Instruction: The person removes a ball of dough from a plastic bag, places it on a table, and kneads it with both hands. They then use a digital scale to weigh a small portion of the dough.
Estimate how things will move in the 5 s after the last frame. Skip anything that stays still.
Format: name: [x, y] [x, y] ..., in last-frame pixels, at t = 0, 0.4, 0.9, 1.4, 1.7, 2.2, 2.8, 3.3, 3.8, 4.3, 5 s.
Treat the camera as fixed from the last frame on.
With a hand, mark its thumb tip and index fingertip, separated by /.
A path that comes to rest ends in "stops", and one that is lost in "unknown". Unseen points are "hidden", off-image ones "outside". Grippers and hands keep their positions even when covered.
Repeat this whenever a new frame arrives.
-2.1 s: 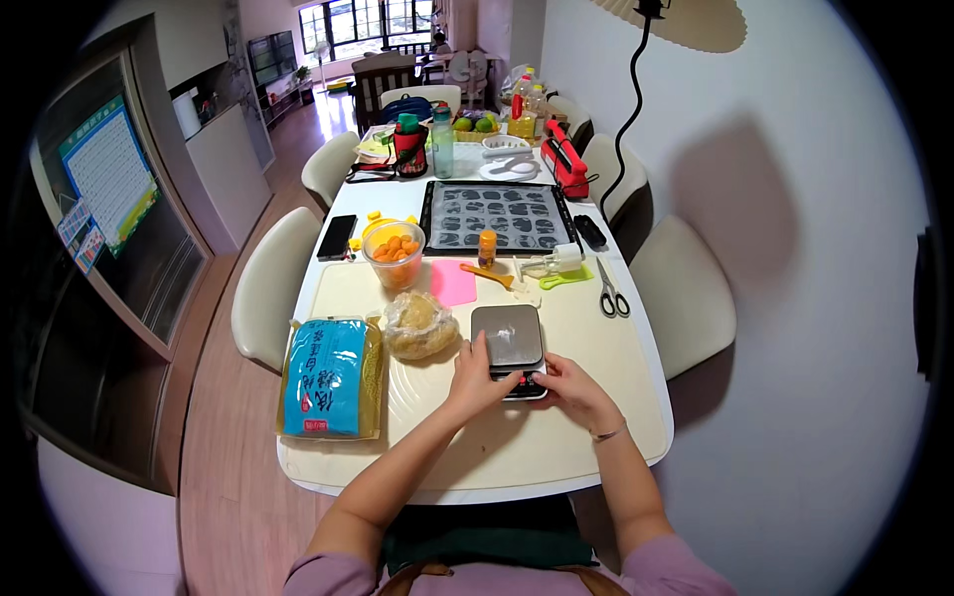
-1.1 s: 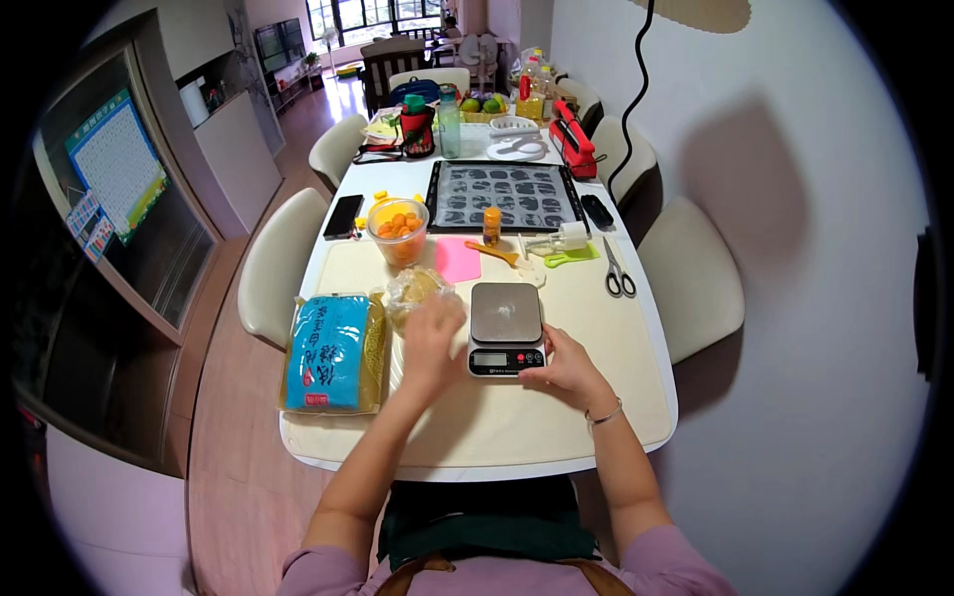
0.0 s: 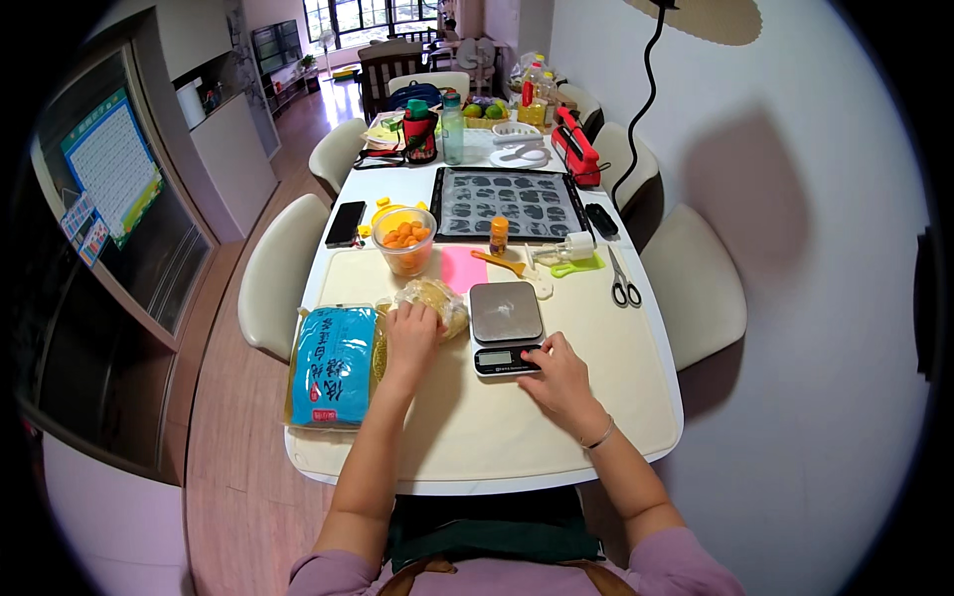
ball of yellow dough: [431, 305] [434, 312] [426, 299] [434, 305] [445, 303] [438, 290] [423, 291] [420, 291] [337, 317] [378, 320] [434, 407]
clear plastic bag: [431, 302] [434, 312] [424, 296] [434, 304] [442, 308] [438, 312] [416, 304] [436, 326] [430, 343] [440, 341] [520, 323]
yellowish clear plastic wrap: hidden hidden hidden hidden hidden hidden hidden [420, 289] [334, 314] [376, 317] [434, 407]
left hand: [441, 329]/[434, 323] [449, 359]/[446, 351] [437, 340]/[426, 290] [442, 344]/[450, 281] [448, 333]/[435, 275] [442, 318]/[426, 267] [452, 327]/[437, 278] [421, 300]/[416, 280] [307, 311]/[324, 295] [355, 322]/[372, 302] [413, 395]/[434, 382]
right hand: [523, 381]/[526, 361] [472, 345]/[479, 318] [451, 349]/[442, 341] [461, 353]/[455, 342] [468, 331]/[473, 321] [450, 315]/[457, 289] [458, 343]/[466, 317] [458, 341]/[473, 317] [452, 341]/[459, 323] [447, 359]/[453, 318] [534, 344]/[535, 282]

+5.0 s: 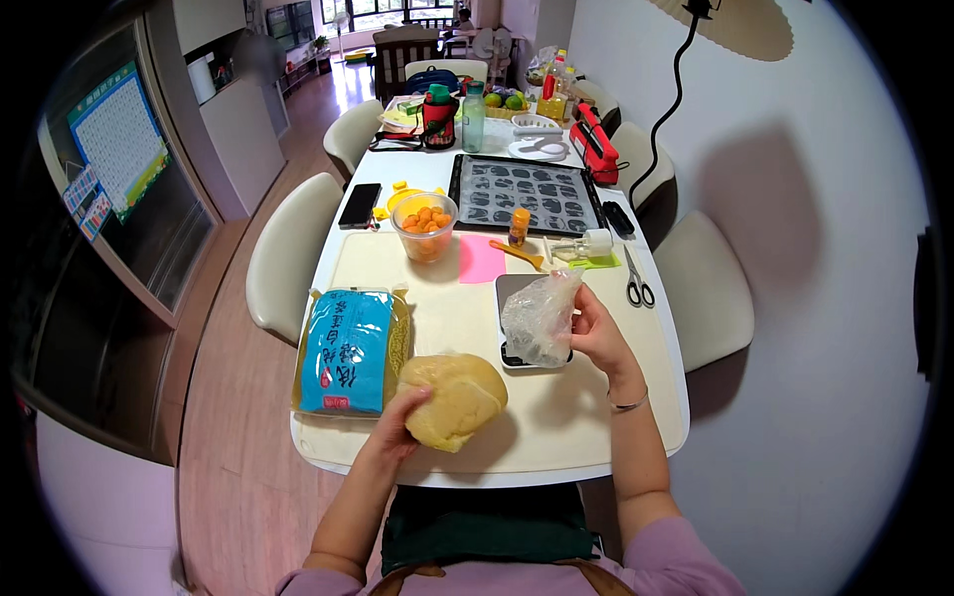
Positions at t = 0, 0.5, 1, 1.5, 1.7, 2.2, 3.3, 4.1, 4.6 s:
digital kitchen scale: [528, 320] [528, 320] [528, 320] [528, 320] [528, 320] [528, 320] [532, 317] [549, 300] [549, 300]
ball of yellow dough: [452, 399] [477, 385] [473, 383] [473, 383] [473, 383] [473, 383] [479, 384] [469, 386] [477, 383]
clear plastic bag: [540, 317] [504, 317] [491, 315] [468, 318] [447, 300] [435, 290] stops
yellowish clear plastic wrap: [452, 399] [477, 385] [473, 383] [473, 383] [473, 383] [473, 383] [476, 381] [467, 374] [476, 370]
left hand: [426, 385]/[445, 373] [454, 367]/[447, 350] [479, 317]/[484, 289] [417, 305]/[436, 298] [390, 266]/[382, 262] [411, 288]/[414, 280] [468, 363]/[461, 356] [460, 344]/[449, 343] [466, 365]/[457, 342]
right hand: [551, 339]/[553, 276] [518, 336]/[513, 279] [470, 330]/[467, 270] [504, 360]/[507, 304] [504, 355]/[507, 305] [454, 288]/[452, 284] [512, 343]/[534, 299] [466, 377]/[480, 359] [484, 339]/[493, 336]

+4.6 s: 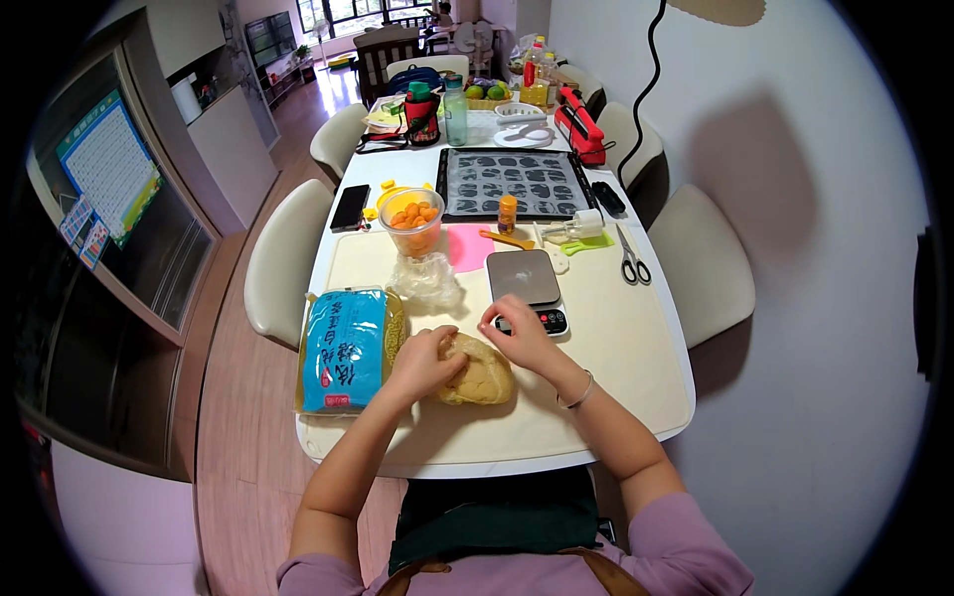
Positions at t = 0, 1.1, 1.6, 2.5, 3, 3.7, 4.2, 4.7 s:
ball of yellow dough: [475, 372] [490, 373] [505, 369] [503, 366] [499, 422] stops
yellowish clear plastic wrap: [473, 359] [489, 353] [508, 353] [502, 333] [520, 320] [458, 315] [431, 278] [437, 295]
left hand: [463, 355]/[453, 333] [434, 319]/[442, 334] [491, 360]/[469, 319] [431, 306]/[482, 336] [465, 316]/[465, 324] [440, 300]/[453, 296] [421, 298]/[418, 282] [422, 330]/[420, 322]
right hand: [479, 328]/[489, 324] [535, 335]/[530, 342] [526, 331]/[518, 343] [562, 304]/[526, 348] [553, 297]/[546, 309] [490, 315]/[477, 295] [455, 284]/[462, 286] [499, 322]/[502, 324]

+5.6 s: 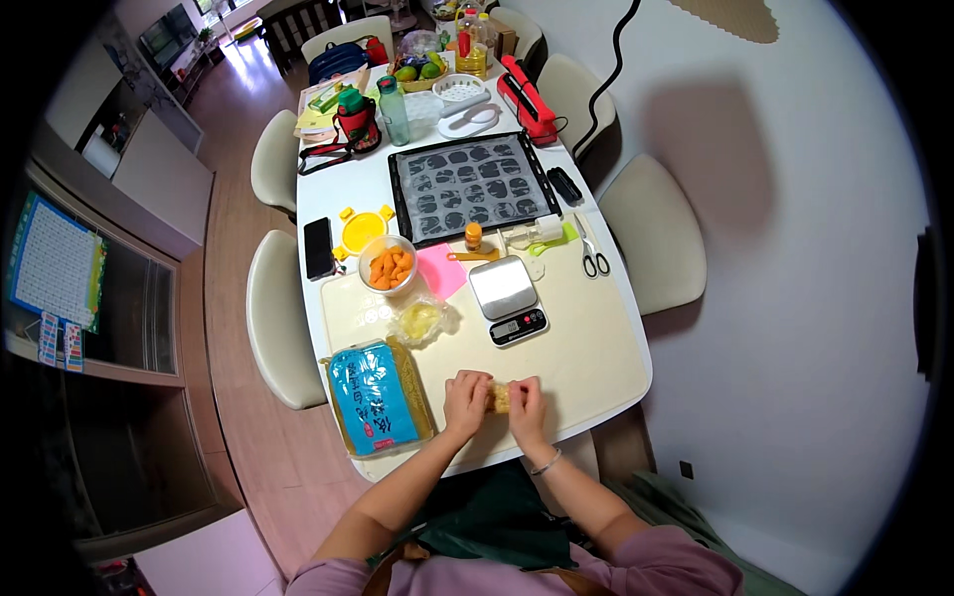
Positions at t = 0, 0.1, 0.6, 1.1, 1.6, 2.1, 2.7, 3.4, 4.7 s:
ball of yellow dough: [498, 398] [490, 396] [487, 405] [485, 413] [483, 420] [495, 416] [502, 406] [495, 423] [487, 392]
left hand: [488, 380]/[485, 381] [479, 369]/[484, 385] [484, 375]/[486, 385] [482, 365]/[482, 374] [473, 381]/[478, 391] [497, 444]/[491, 393] [496, 369]/[489, 385] [507, 394]/[507, 382] [505, 434]/[495, 380]
right hand: [505, 383]/[510, 386] [494, 373]/[495, 383] [493, 377]/[497, 386] [494, 361]/[498, 372] [476, 396]/[485, 397] [505, 438]/[512, 408] [508, 401]/[506, 383] [511, 385]/[506, 386] [500, 405]/[513, 369]

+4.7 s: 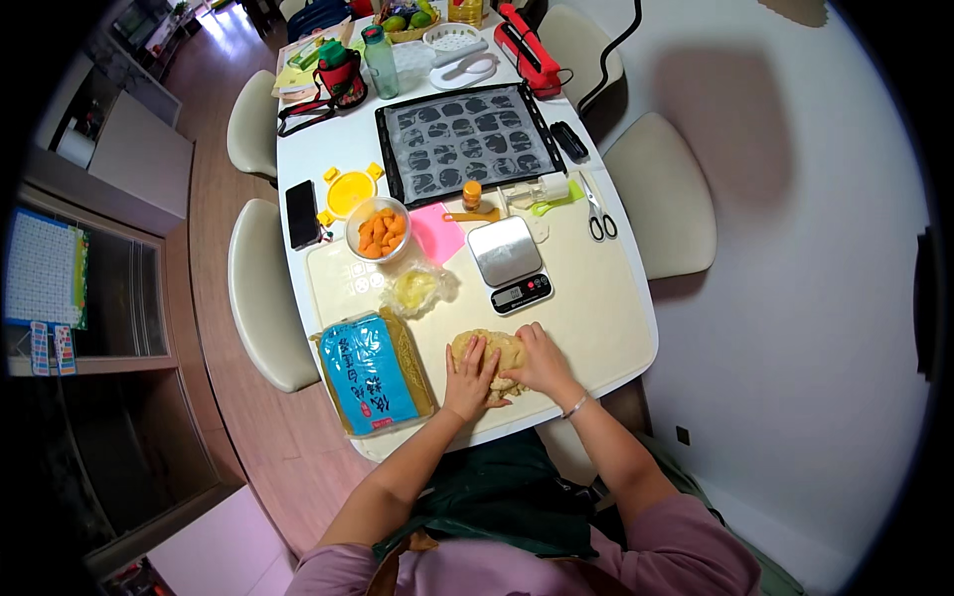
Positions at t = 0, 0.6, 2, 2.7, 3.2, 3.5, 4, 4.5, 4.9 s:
digital kitchen scale: [510, 265] [510, 265] [510, 265] [510, 265] [510, 265] [506, 258] [505, 254] [505, 254] [505, 239]
ball of yellow dough: [490, 362] [490, 382] [489, 362] [492, 374] [504, 369] stops
left hand: [509, 404]/[499, 349] [482, 326]/[488, 326] [467, 329]/[464, 324] [499, 337]/[500, 323] [515, 353]/[508, 344] [517, 360]/[510, 350] [519, 357]/[516, 346] [516, 354]/[520, 341] [517, 347]/[517, 319]
right hand: [504, 376]/[518, 338] [494, 359]/[497, 358] [495, 365]/[515, 343] [493, 387]/[513, 350] [521, 357]/[523, 346] [494, 323]/[505, 329] [535, 321]/[538, 358] [524, 320]/[536, 346] [501, 288]/[523, 301]

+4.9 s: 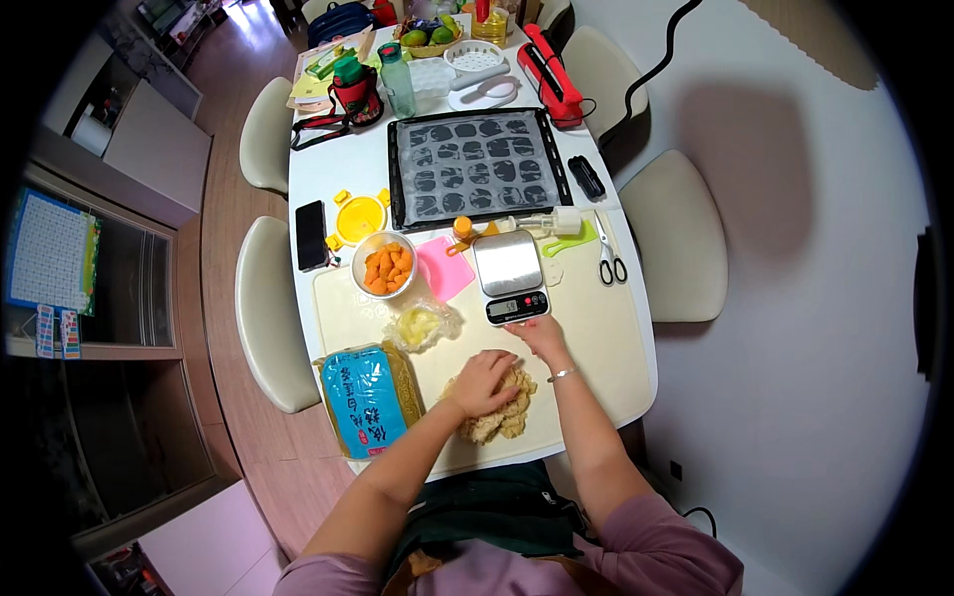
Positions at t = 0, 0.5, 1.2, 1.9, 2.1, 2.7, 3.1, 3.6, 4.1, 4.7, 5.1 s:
left hand: [515, 387]/[516, 359] [504, 420]/[469, 378] [480, 391]/[471, 363] [473, 381]/[472, 358] [462, 349]/[469, 348] [489, 383]/[485, 383] [485, 379]/[482, 379] [485, 375]/[480, 374] [465, 396]/[439, 368] [501, 390]/[485, 354] [486, 384]/[483, 358]
right hand: [503, 325]/[525, 339] [520, 371]/[524, 355] [480, 355]/[488, 361] [484, 346]/[492, 347] [483, 345]/[491, 350] [487, 376]/[494, 380] [490, 374]/[494, 381] [488, 357]/[495, 370] [535, 375]/[539, 353] [524, 349]/[525, 340] [509, 365]/[512, 364]

